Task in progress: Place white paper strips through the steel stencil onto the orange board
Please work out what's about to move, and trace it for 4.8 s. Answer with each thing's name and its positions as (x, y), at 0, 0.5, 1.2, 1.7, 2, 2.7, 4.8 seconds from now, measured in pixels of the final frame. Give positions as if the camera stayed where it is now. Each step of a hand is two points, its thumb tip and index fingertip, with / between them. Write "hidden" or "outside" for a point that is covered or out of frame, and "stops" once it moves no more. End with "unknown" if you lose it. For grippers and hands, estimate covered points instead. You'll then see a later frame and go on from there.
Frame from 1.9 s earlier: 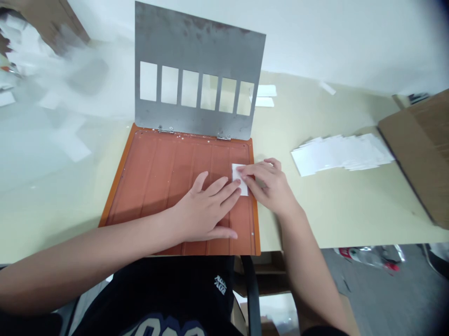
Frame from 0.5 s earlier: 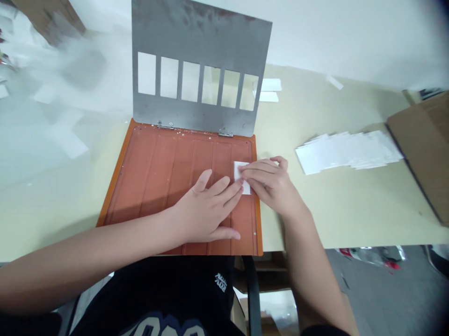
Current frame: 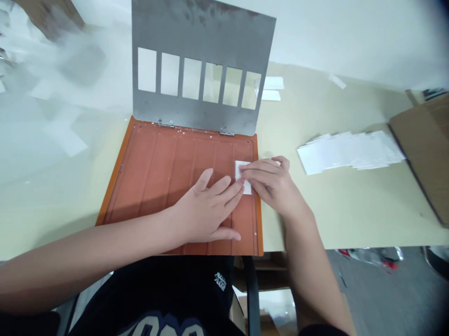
left hand: (241, 235)/(242, 190) (241, 237)/(241, 193) (240, 239)/(239, 190) (239, 241)/(238, 189) (237, 236)/(237, 189) (235, 235)/(241, 187) (26, 101)/(22, 84)
right hand: (249, 175)/(241, 179) (250, 176)/(241, 181) (242, 185)/(237, 175) (249, 178)/(244, 181) (247, 174)/(244, 164) (247, 167)/(248, 156) unknown

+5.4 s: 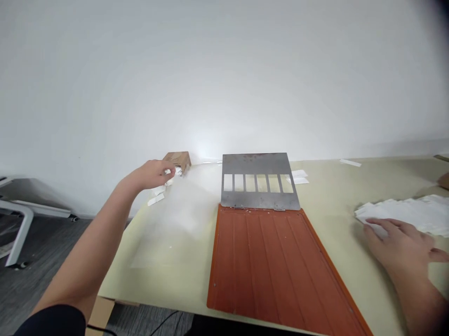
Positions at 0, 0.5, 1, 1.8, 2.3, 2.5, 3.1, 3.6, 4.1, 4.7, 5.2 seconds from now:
clear plastic backing sheet: (175, 201) (221, 190) (211, 203) (204, 199) (206, 196) (206, 197) (212, 203) (211, 204) (213, 206) stops
left hand: (172, 175)/(172, 179) (209, 172)/(206, 173) (218, 198)/(222, 201) (225, 209)/(227, 213) (227, 211)/(229, 216) (230, 213)/(229, 219) (232, 218)/(235, 226) (232, 217)/(233, 224) (235, 218)/(234, 222) (235, 217)/(235, 222) (237, 220)/(238, 223)

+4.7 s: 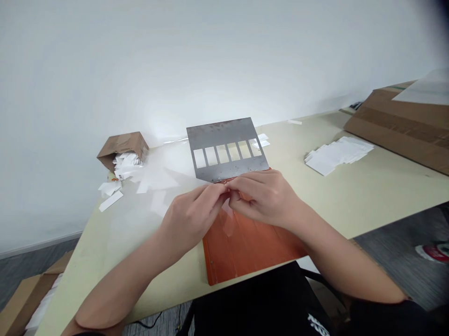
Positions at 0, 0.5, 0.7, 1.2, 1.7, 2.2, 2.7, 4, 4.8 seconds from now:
clear plastic backing sheet: (193, 189) (195, 190) (196, 190) (204, 194) (212, 196) (215, 200) (226, 202) (241, 232) (231, 212)
translucent film strip: hidden hidden hidden (232, 198) (240, 194) (236, 196) (250, 187) (278, 198) (282, 199)
left hand: (224, 193)/(225, 199) (226, 196)/(228, 199) (225, 196)/(228, 200) (229, 195)/(224, 181) (228, 199)/(231, 193) (229, 199)/(230, 199) (232, 203)/(233, 186) (232, 267)/(254, 251) (214, 202)/(222, 199)
right hand: (240, 189)/(234, 198) (242, 191)/(233, 199) (244, 193)/(236, 202) (243, 188)/(235, 195) (247, 184)/(243, 192) (243, 192)/(242, 201) (254, 179)/(254, 187) (272, 174)/(272, 171) (275, 180)/(270, 179)

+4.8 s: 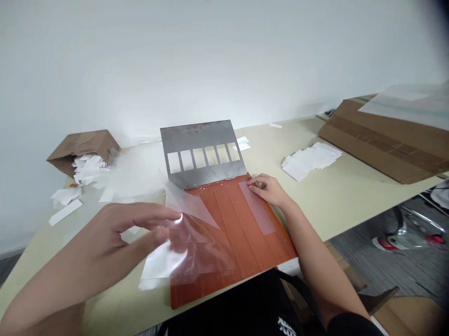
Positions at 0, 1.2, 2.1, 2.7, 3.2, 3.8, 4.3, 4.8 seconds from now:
clear plastic backing sheet: (188, 238) (175, 237) (178, 246) (178, 245) (179, 246) (179, 246) (183, 245) (188, 245)
translucent film strip: (257, 207) (246, 227) stops
left hand: (167, 228)/(181, 221) (170, 219)/(171, 186) (177, 228)/(180, 194) (176, 227)/(180, 194) (175, 228)/(183, 194) (177, 227)/(185, 197) (181, 225)/(186, 196) (181, 226)/(186, 195)
right hand: (251, 187)/(247, 186) (169, 210)/(168, 209) (179, 216)/(172, 219) (182, 211)/(173, 219) (182, 216)/(172, 222) (180, 218)/(176, 220) (189, 205)/(182, 213) (191, 206)/(188, 211)

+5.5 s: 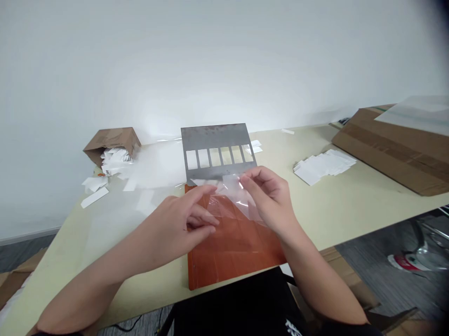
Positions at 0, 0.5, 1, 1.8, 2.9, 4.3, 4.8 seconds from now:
clear plastic backing sheet: (223, 217) (220, 229) (220, 241) (202, 190) (211, 176) (213, 216) (216, 222)
translucent film strip: (240, 194) (253, 203) (253, 207) (257, 211) hidden hidden hidden
translucent film strip: hidden hidden hidden hidden hidden (221, 187) (229, 199)
left hand: (213, 227)/(218, 193) (205, 269)/(229, 221) (188, 266)/(217, 224) (190, 190)/(191, 181) (194, 193)/(197, 188) (205, 223)/(206, 162) (193, 227)/(205, 187)
right hand: (242, 178)/(242, 184) (258, 174)/(258, 180) (253, 185)/(252, 183) (251, 192)/(247, 191) (222, 197)/(216, 185) (233, 174)/(225, 182) (234, 174)/(228, 184)

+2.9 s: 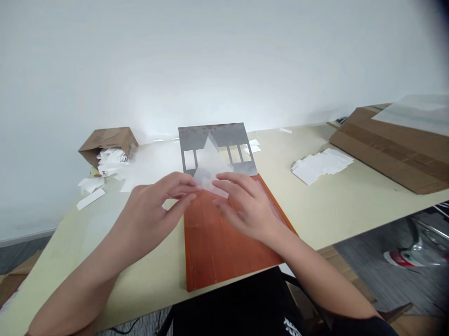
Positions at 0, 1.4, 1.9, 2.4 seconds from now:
clear plastic backing sheet: (208, 177) (209, 218) (213, 224) (202, 230)
translucent film strip: hidden (218, 188) (226, 201) (240, 191)
left hand: (191, 195)/(194, 189) (202, 225)/(202, 164) (190, 230)/(202, 189) (190, 256)/(209, 205)
right hand: (220, 199)/(213, 187) (230, 175)/(222, 184) (231, 175)/(226, 186) (241, 171)/(238, 178)

